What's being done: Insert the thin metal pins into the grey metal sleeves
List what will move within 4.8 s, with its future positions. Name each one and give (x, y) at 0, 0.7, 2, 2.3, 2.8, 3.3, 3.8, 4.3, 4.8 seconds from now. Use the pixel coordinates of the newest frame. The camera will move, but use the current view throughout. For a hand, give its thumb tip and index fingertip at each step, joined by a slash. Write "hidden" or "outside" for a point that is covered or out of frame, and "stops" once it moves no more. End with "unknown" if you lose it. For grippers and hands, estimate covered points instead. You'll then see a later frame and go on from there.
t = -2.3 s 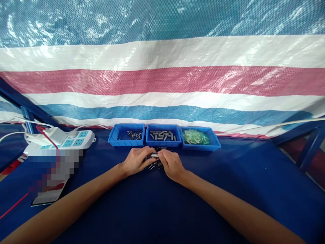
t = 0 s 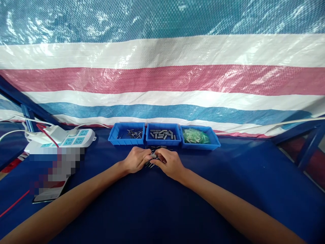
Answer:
grey metal sleeve: (154, 156) (155, 155) (156, 155) (155, 157) (154, 154) (153, 154) (152, 147) stops
left hand: (150, 157)/(146, 161) (156, 159)/(156, 154) (153, 158)/(152, 153) (156, 161)/(156, 155) (150, 154)/(147, 160) (154, 157)/(154, 152) (150, 150)/(155, 143) stops
right hand: (151, 161)/(155, 157) (159, 154)/(161, 163) (160, 154)/(161, 162) (160, 154)/(163, 165) (156, 157)/(154, 155) (158, 154)/(160, 161) (159, 153)/(159, 159) stops

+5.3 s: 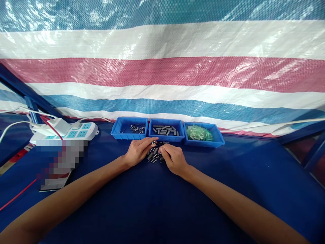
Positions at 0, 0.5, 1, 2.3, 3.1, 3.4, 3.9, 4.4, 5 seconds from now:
grey metal sleeve: (154, 142) (155, 144) (156, 150) (173, 134) hidden hidden hidden hidden hidden
thin metal pin: hidden hidden hidden hidden hidden hidden hidden (163, 143) (157, 148)
left hand: (153, 146)/(159, 139) (152, 146)/(159, 141) (150, 149)/(153, 148) (154, 148)/(152, 152) (150, 143)/(152, 143) (150, 143)/(152, 142) (151, 143)/(152, 143) (154, 145)/(158, 140) (155, 147)/(154, 146)
right hand: (162, 149)/(160, 155) (163, 148)/(160, 149) (158, 152)/(155, 150) (177, 136)/(172, 143) (160, 150)/(160, 153) (161, 150)/(159, 146) (163, 148)/(161, 148) (165, 146)/(161, 145) (160, 148)/(162, 155)

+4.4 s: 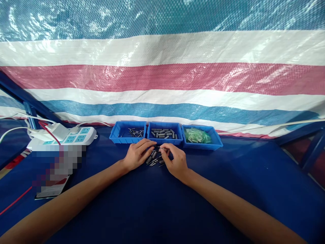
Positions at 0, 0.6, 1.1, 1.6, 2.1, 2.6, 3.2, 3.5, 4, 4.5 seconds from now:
thin metal pin: (161, 147) (155, 152) (155, 152) (154, 150) (155, 154) (156, 156) (161, 151) (163, 150) (162, 149) (157, 147)
left hand: (152, 149)/(157, 143) (153, 151)/(152, 150) (153, 152)/(152, 148) (154, 153)/(154, 145) (153, 152)/(155, 147) (153, 152)/(154, 148) (153, 152)/(158, 142) (149, 149)/(154, 136) (145, 147)/(157, 140) (150, 149)/(157, 146)
right hand: (163, 150)/(160, 149) (159, 152)/(161, 159) (158, 154)/(157, 159) (156, 158)/(158, 164) (153, 162)/(156, 159) (154, 162)/(156, 160) (162, 153)/(160, 156) (164, 151)/(162, 155) (164, 150)/(161, 154) (164, 149)/(159, 147)

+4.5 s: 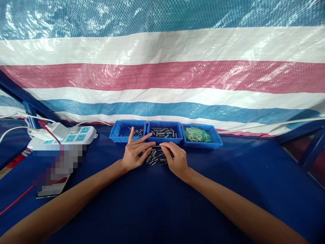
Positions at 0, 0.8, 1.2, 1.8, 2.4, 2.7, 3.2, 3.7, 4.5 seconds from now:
thin metal pin: (157, 146) (155, 150) (153, 150) (153, 150) (153, 149) (128, 116) hidden hidden hidden
grey metal sleeve: hidden hidden hidden hidden hidden (142, 158) (142, 157) (156, 144) (156, 147)
left hand: (150, 148)/(157, 145) (152, 151)/(154, 148) (148, 149)/(151, 148) (151, 152)/(153, 146) (150, 147)/(148, 151) (125, 115)/(122, 122) (143, 158)/(137, 159) (154, 142)/(151, 150) (155, 151)/(158, 146)
right hand: (164, 148)/(159, 146) (158, 151)/(159, 157) (157, 152)/(161, 160) (158, 153)/(156, 154) (160, 153)/(166, 163) (161, 150)/(164, 158) (161, 149)/(163, 157) (160, 150)/(157, 144) (161, 149)/(158, 149)

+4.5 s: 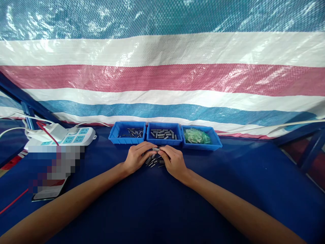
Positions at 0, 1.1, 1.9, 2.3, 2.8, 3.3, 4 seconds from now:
left hand: (155, 152)/(157, 147) (151, 151)/(154, 144) (154, 153)/(155, 148) (154, 153)/(156, 147) (149, 149)/(155, 144) (151, 153)/(154, 149) (154, 153)/(158, 146)
right hand: (161, 151)/(157, 151) (160, 153)/(156, 146) (160, 152)/(158, 153) (160, 153)/(159, 159) (161, 152)/(163, 161) (156, 156)/(157, 157) (160, 153)/(163, 161)

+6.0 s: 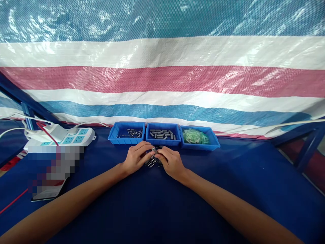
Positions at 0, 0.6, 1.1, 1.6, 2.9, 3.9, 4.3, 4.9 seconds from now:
grey metal sleeve: (154, 149) hidden hidden (162, 147) hidden hidden hidden hidden
left hand: (153, 153)/(155, 149) (149, 147)/(150, 147) (149, 147)/(151, 147) (152, 150)/(155, 147) (150, 148)/(153, 149) (153, 149)/(155, 147) (153, 149)/(152, 147) (148, 148)/(146, 147)
right hand: (157, 154)/(155, 156) (162, 148)/(163, 155) (163, 152)/(162, 152) (164, 150)/(160, 146) (177, 151)/(177, 152) (160, 154)/(160, 157) (161, 146)/(159, 151) (160, 150)/(159, 155)

